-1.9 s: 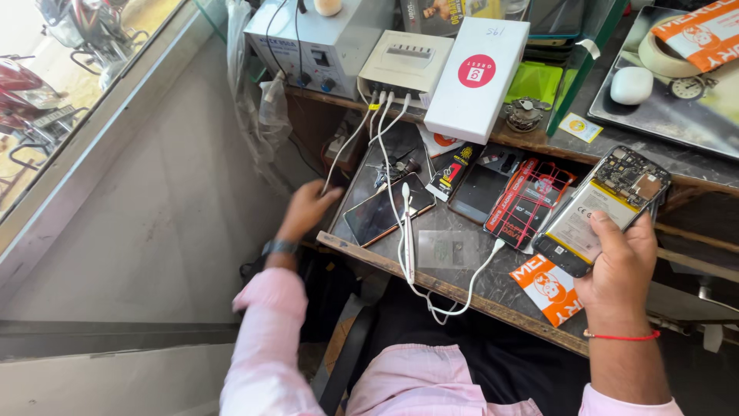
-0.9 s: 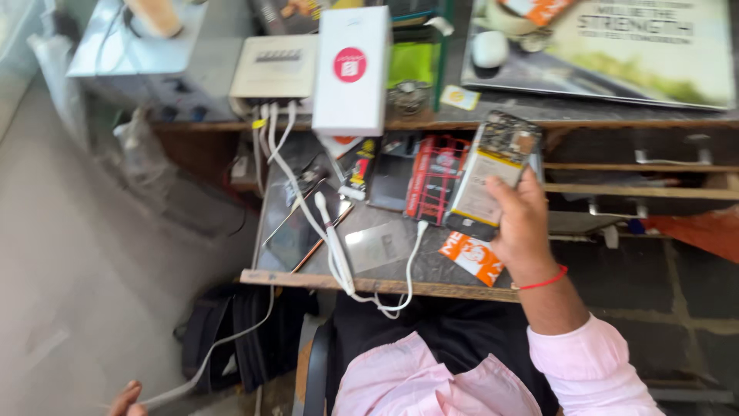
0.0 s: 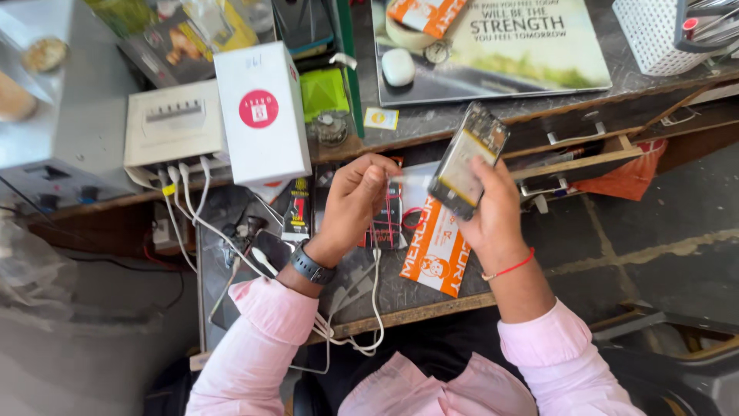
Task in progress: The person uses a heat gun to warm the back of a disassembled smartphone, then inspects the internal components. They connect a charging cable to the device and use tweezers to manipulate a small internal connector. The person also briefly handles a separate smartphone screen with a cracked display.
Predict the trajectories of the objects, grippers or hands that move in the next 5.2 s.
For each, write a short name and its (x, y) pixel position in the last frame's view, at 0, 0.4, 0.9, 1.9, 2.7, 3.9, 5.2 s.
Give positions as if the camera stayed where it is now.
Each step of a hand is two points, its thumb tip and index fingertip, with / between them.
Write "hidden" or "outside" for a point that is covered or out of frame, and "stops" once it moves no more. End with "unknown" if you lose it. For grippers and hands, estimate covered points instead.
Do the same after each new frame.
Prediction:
opened smartphone with cracked screen: (469, 161) (487, 153) (490, 152) hidden (456, 189) (469, 175) (465, 191)
white charging cable with yellow tag: (314, 370) (312, 354) (312, 349) (332, 325) (336, 328) (333, 354) (348, 344)
left hand: (383, 169)/(397, 179) (422, 227)/(389, 220) (401, 189)/(410, 193) (420, 217)/(421, 214) (423, 218)/(413, 230) (424, 220)/(420, 229) (413, 213)/(428, 207)
right hand: (478, 161)/(472, 146) (499, 146)/(491, 142) (503, 148)/(495, 141) unknown

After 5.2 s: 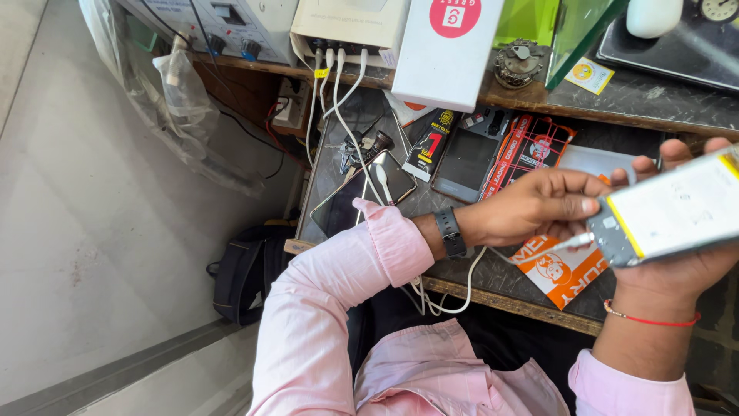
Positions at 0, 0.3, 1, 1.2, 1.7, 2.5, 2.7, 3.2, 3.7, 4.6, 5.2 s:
opened smartphone with cracked screen: (681, 208) (665, 236) (620, 186) (618, 184) (620, 183) (617, 163) (620, 166) (624, 174) (575, 188) (580, 188) (600, 186)
white charging cable with yellow tag: (441, 300) (438, 298) (466, 257) (476, 243) (474, 245) (463, 257) (466, 257) (462, 257) (455, 266) (453, 271) (458, 273)
left hand: (592, 204)/(612, 206) (590, 235)/(612, 242) (582, 170)/(603, 152) (580, 172)/(599, 154) (577, 173)/(593, 150) (574, 160)/(592, 130) (573, 162)/(590, 133) (578, 170)/(594, 142) (549, 145)/(546, 168) (582, 155)/(589, 152) (561, 149)/(541, 180)
right hand: outside/(702, 171) (714, 218)/(689, 201) (665, 180)/(657, 168) (660, 178)/(650, 167) (670, 186)/(649, 166) (663, 185)/(612, 162) (668, 188)/(616, 163) (629, 196)/(611, 170) (577, 211)/(570, 191) (581, 208)/(571, 188) (600, 206)/(589, 187)

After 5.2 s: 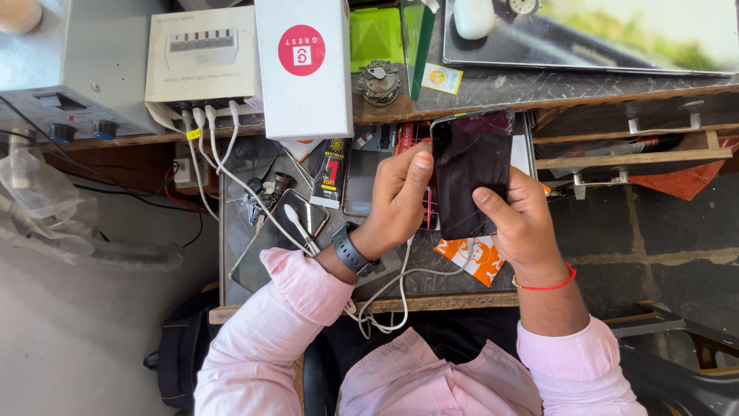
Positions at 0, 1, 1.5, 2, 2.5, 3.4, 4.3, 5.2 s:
opened smartphone with cracked screen: (472, 174) (470, 174) (469, 174) (473, 176) (473, 176) (486, 163) (491, 164) (482, 159)
left hand: (426, 153)/(424, 182) (436, 154)/(429, 181) (435, 152)/(434, 176) (436, 156)/(427, 183) (440, 158)/(427, 183) (471, 183)/(460, 171) (473, 182)/(473, 167) (466, 179)/(459, 170)
right hand: (479, 192)/(467, 176) (515, 172)/(477, 171) (510, 171)/(477, 172) (512, 173)/(484, 184) (512, 168)/(500, 199) (529, 167)/(516, 184) (421, 228)/(416, 225) (438, 209)/(437, 203)

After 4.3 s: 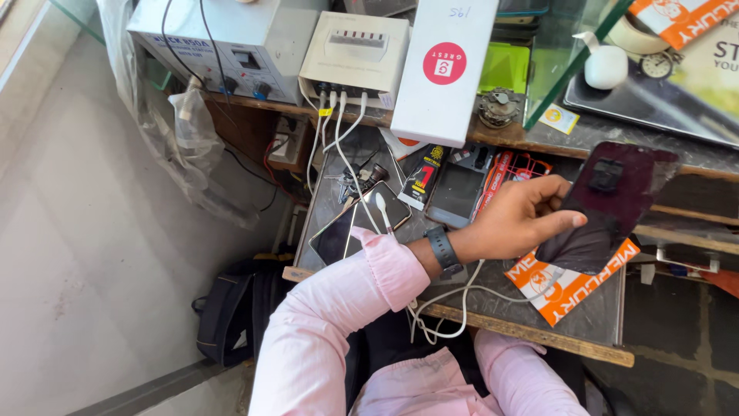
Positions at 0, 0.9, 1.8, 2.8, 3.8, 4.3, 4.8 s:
opened smartphone with cracked screen: (604, 208) (596, 201) (604, 203) (599, 213) (612, 229) stops
white charging cable with yellow tag: (436, 298) (452, 284) (463, 274) (463, 282) (473, 288) stops
left hand: (580, 220)/(582, 207) (574, 215)/(567, 206) (576, 215)/(571, 206) (577, 219)/(574, 213) (587, 238)/(575, 229) (588, 241)/(572, 235) (586, 237)/(579, 232)
right hand: (486, 259)/(482, 255) (509, 246)/(509, 240) (510, 246)/(513, 238) (694, 306)/(666, 298) (682, 234)/(636, 199) (679, 239)/(635, 207) (682, 239)/(624, 206)

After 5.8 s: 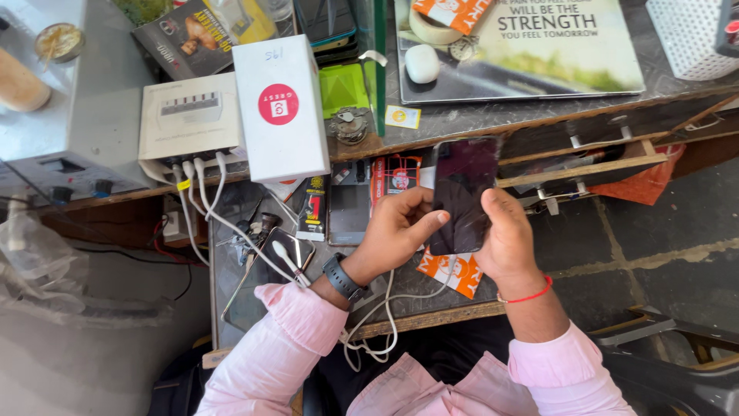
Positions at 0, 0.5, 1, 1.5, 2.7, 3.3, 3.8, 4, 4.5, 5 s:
opened smartphone with cracked screen: (462, 196) (472, 189) (470, 190) (470, 193) (533, 204) (496, 232) (473, 244) (470, 246) (467, 245) (435, 217)
white charging cable with yellow tag: (369, 314) (358, 323) (356, 326) (358, 323) (418, 319) (414, 349) (407, 356) (404, 356) (403, 356) (389, 349)
left hand: (446, 218)/(444, 207) (450, 230)/(425, 235) (447, 229)/(424, 237) (448, 230)/(420, 237) (464, 247)/(470, 237) (445, 218)/(450, 200) (442, 221)/(451, 215) (441, 220)/(446, 223) (440, 214)/(442, 226) (412, 185)/(413, 197)
right hand: (493, 193)/(479, 202) (496, 190)/(475, 188) (495, 190)/(473, 186) (494, 192)/(477, 203) (528, 192)/(498, 176) (483, 215)/(463, 238) (463, 224)/(442, 260) (458, 227)/(437, 261) (458, 224)/(428, 257) (466, 203)/(417, 201)

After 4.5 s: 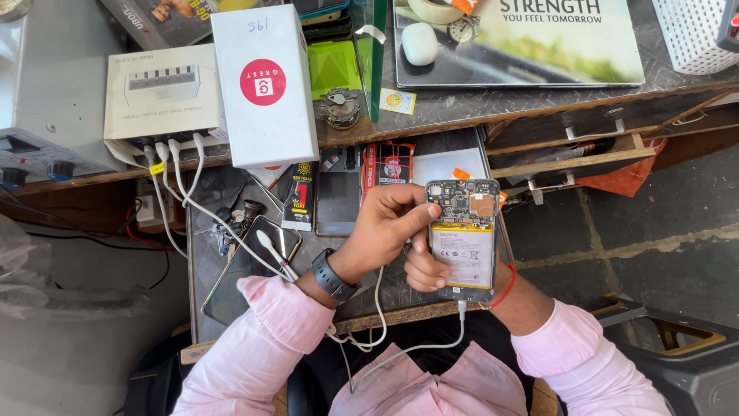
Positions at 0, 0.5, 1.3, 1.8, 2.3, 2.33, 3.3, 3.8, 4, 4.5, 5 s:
opened smartphone with cracked screen: (463, 239) (429, 209) (428, 210) (432, 210) (427, 209) (427, 209) (427, 213) (433, 218) (433, 220) (436, 218) (425, 231)
white charging cable with yellow tag: (395, 356) (380, 347) (374, 348) (377, 345) (373, 345) (373, 345) (372, 350) (377, 350) (377, 348) (377, 346) (387, 359)
left hand: (435, 206)/(436, 219) (405, 174)/(405, 188) (419, 187)/(419, 177) (416, 185)/(419, 176) (419, 188)/(419, 172) (418, 187)/(419, 171) (417, 189)/(420, 170) (423, 199)/(425, 176) (427, 201)/(429, 177) (428, 203)/(430, 176) (428, 197)/(423, 154)
right hand: (454, 217)/(422, 252) (462, 195)/(410, 191) (448, 203)/(417, 190) (454, 200)/(421, 193) (457, 199)/(432, 173) (460, 198)/(433, 173) (459, 196)/(447, 179) (466, 193)/(458, 180) (467, 194)/(461, 182) (469, 193)/(462, 181) (442, 206)/(434, 185)

